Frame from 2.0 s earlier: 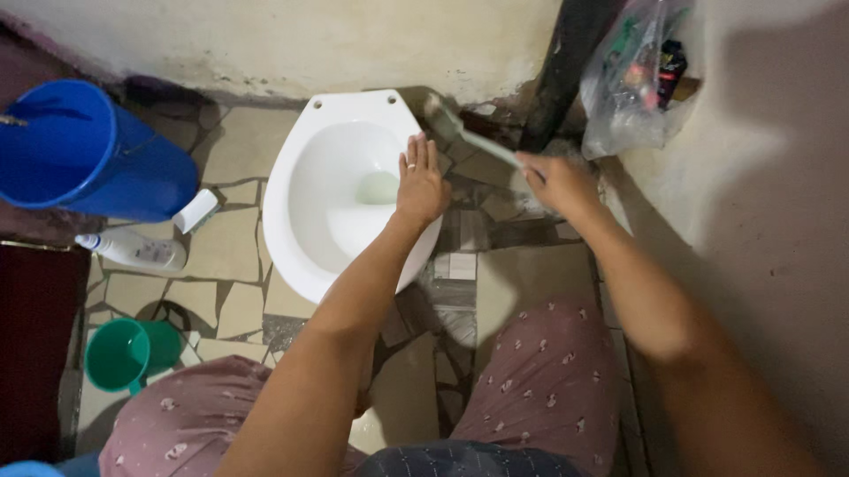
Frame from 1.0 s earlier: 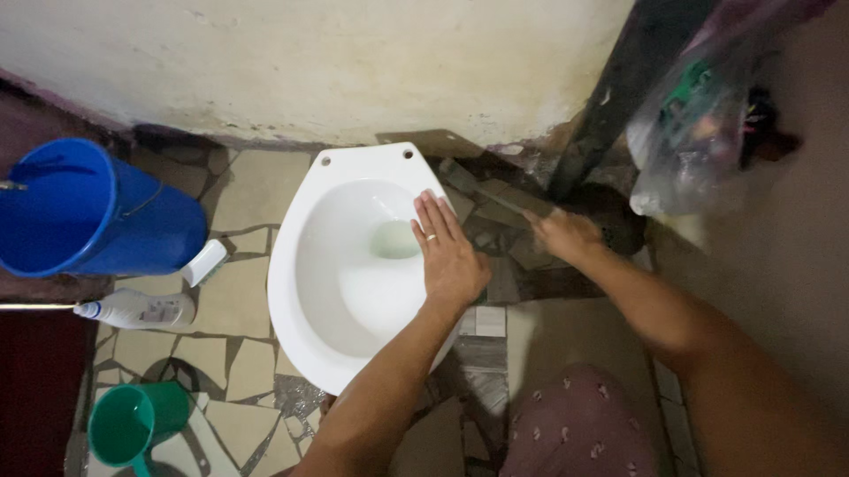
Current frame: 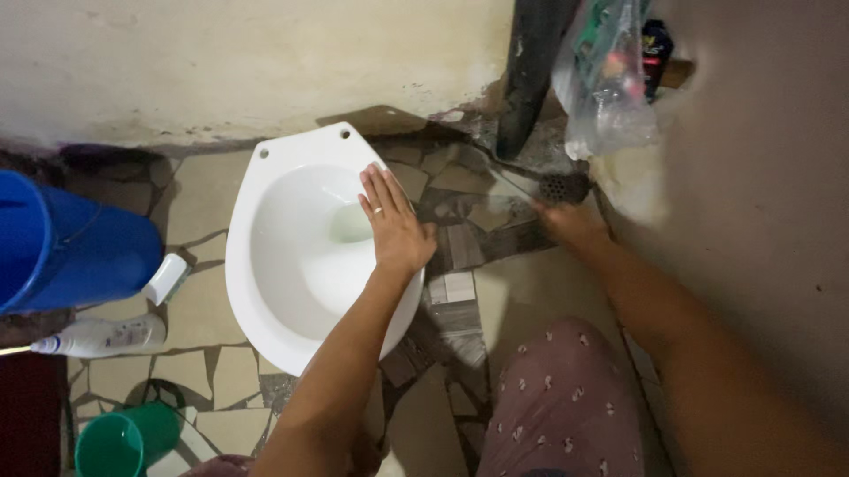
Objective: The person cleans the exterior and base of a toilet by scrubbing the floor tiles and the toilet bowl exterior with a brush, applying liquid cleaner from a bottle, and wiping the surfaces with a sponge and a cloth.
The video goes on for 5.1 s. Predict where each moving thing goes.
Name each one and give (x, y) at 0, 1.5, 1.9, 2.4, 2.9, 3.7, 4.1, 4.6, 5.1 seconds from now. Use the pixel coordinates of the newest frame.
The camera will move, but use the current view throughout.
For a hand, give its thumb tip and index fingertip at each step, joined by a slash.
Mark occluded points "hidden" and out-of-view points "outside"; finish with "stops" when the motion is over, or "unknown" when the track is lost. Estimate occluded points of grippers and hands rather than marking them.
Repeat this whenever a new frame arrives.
long-handled toilet brush: (517, 189) (531, 234) (494, 217) (448, 209) (419, 193) (432, 175) (477, 173) (516, 182) (515, 187)
left hand: (432, 224)/(381, 173) (436, 231)/(385, 179) (412, 208)/(387, 178) (416, 207)/(374, 179) (423, 213)/(372, 171) stops
right hand: (551, 229)/(557, 228) (565, 272)/(567, 266) (514, 234)/(521, 237) (450, 217)/(464, 207) (438, 201)/(441, 201) (450, 186)/(450, 183) (510, 209)/(496, 190) (551, 227)/(529, 202) (547, 232)/(529, 211)

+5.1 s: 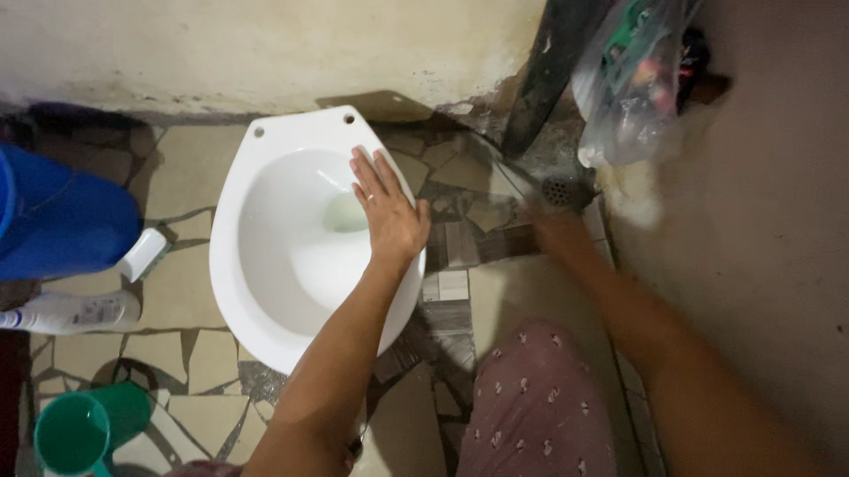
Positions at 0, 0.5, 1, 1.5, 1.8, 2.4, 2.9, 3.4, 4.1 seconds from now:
long-handled toilet brush: (512, 186) (485, 217) (474, 217) (490, 242) (452, 206) (535, 207) (526, 191) (515, 178) (544, 238)
right hand: (541, 234)/(524, 211) (525, 244)/(511, 225) (504, 247)/(502, 237) (504, 253)/(518, 252) (480, 219)/(495, 215) (548, 257)/(564, 254) (533, 233)/(547, 232) (522, 220)/(536, 218) (552, 279)/(564, 275)

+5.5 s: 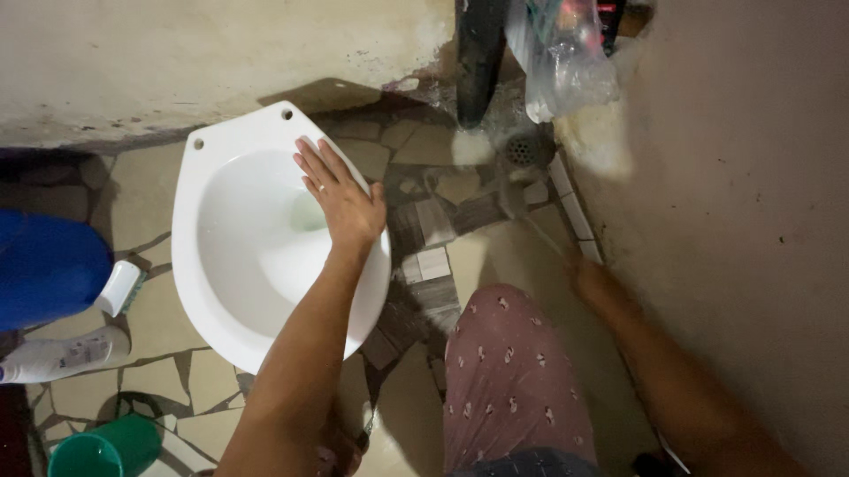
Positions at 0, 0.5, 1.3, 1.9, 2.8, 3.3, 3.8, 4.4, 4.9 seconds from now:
long-handled toilet brush: (541, 232) (508, 236) (455, 196) (456, 235) (435, 184) (441, 141) (452, 159) (485, 212) (550, 235)
right hand: (560, 264)/(569, 255) (532, 263)/(537, 253) (475, 215)/(477, 207) (468, 241)/(470, 241) (468, 192)/(466, 194) (473, 153)/(462, 143) (467, 161)/(477, 172) (502, 223)/(504, 232) (576, 266)/(572, 272)

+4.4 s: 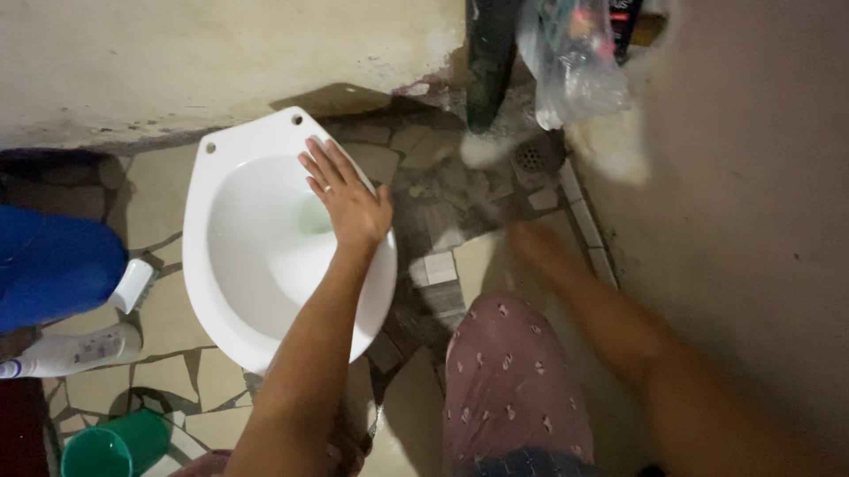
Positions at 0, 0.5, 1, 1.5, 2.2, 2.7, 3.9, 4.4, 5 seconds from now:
long-handled toilet brush: (491, 212) (557, 235) (578, 236) (571, 233) (524, 243) (467, 196) (467, 240) (466, 230) (437, 175)
left hand: (384, 187)/(324, 141) (385, 186)/(325, 142) (375, 188)/(328, 149) (397, 205)/(344, 164) (399, 236)/(359, 195) (401, 242)/(366, 202) (398, 239)/(365, 197) stops
right hand: (508, 223)/(510, 232) (582, 267)/(578, 272) (600, 266)/(592, 269) (588, 252)/(581, 252) (552, 268)/(546, 259) (490, 196)/(476, 191) (483, 235)/(500, 232) (499, 225)/(485, 221) (447, 175)/(470, 187)

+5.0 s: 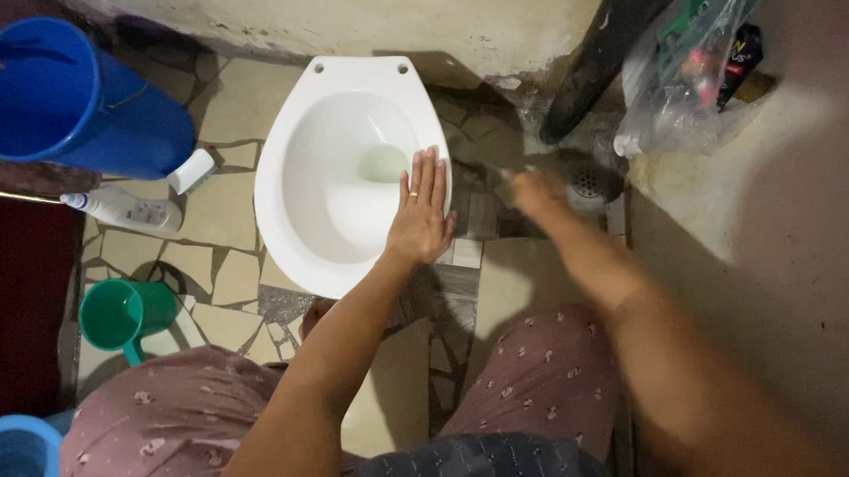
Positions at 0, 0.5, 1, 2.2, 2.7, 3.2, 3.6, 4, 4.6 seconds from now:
long-handled toilet brush: (497, 171) (518, 146) (507, 134) (523, 77) (525, 55) (525, 55) hidden hidden hidden
white cleaner bottle: (126, 211) (126, 211) (126, 211) (126, 211) (126, 211) (126, 211) (126, 211) (114, 216) (64, 267)
left hand: (452, 210)/(437, 158) (452, 213)/(435, 158) (451, 220)/(436, 157) (457, 216)/(441, 154) (455, 211)/(439, 152) (407, 165)/(385, 123) (130, 201)/(47, 193) (124, 216)/(52, 235) (59, 267)/(32, 274)
right hand: (507, 175)/(523, 195) (539, 156)/(539, 155) (534, 156)/(535, 158) (520, 84)/(515, 81) (416, 71)/(415, 64) (283, 82)/(267, 83) (161, 156)/(158, 146) (144, 172)/(121, 152) (160, 177)/(131, 159)

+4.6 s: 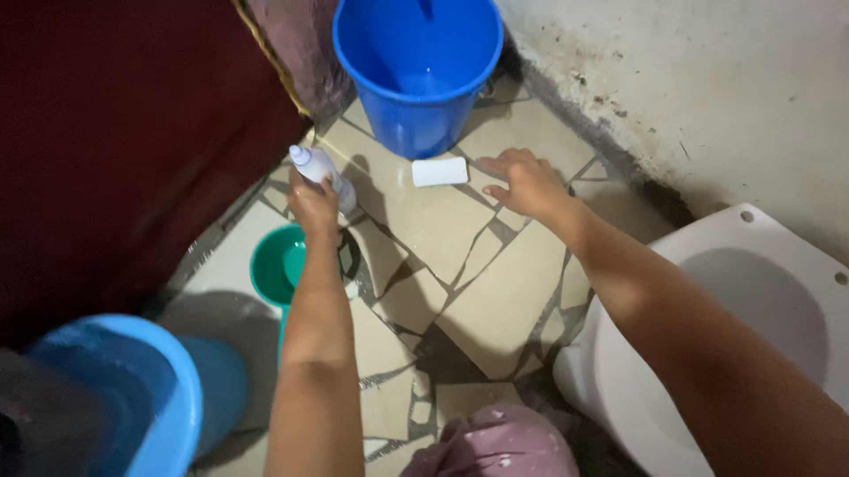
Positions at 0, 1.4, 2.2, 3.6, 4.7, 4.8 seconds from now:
white cleaner bottle: (322, 176) (333, 192) stops
green plastic water dipper: (284, 265) (284, 265) (284, 265) (407, 232) (842, 246) (844, 249)
left hand: (327, 178)/(308, 168) (468, 112)/(453, 110) (464, 145)/(450, 110) (423, 286)/(414, 296) (688, 238)/(691, 241) (683, 218)/(691, 222)
right hand: (487, 192)/(480, 161) (462, 192)/(458, 179) (499, 116)/(500, 90) (432, 236)/(438, 262) (824, 274)/outside (822, 268)/outside

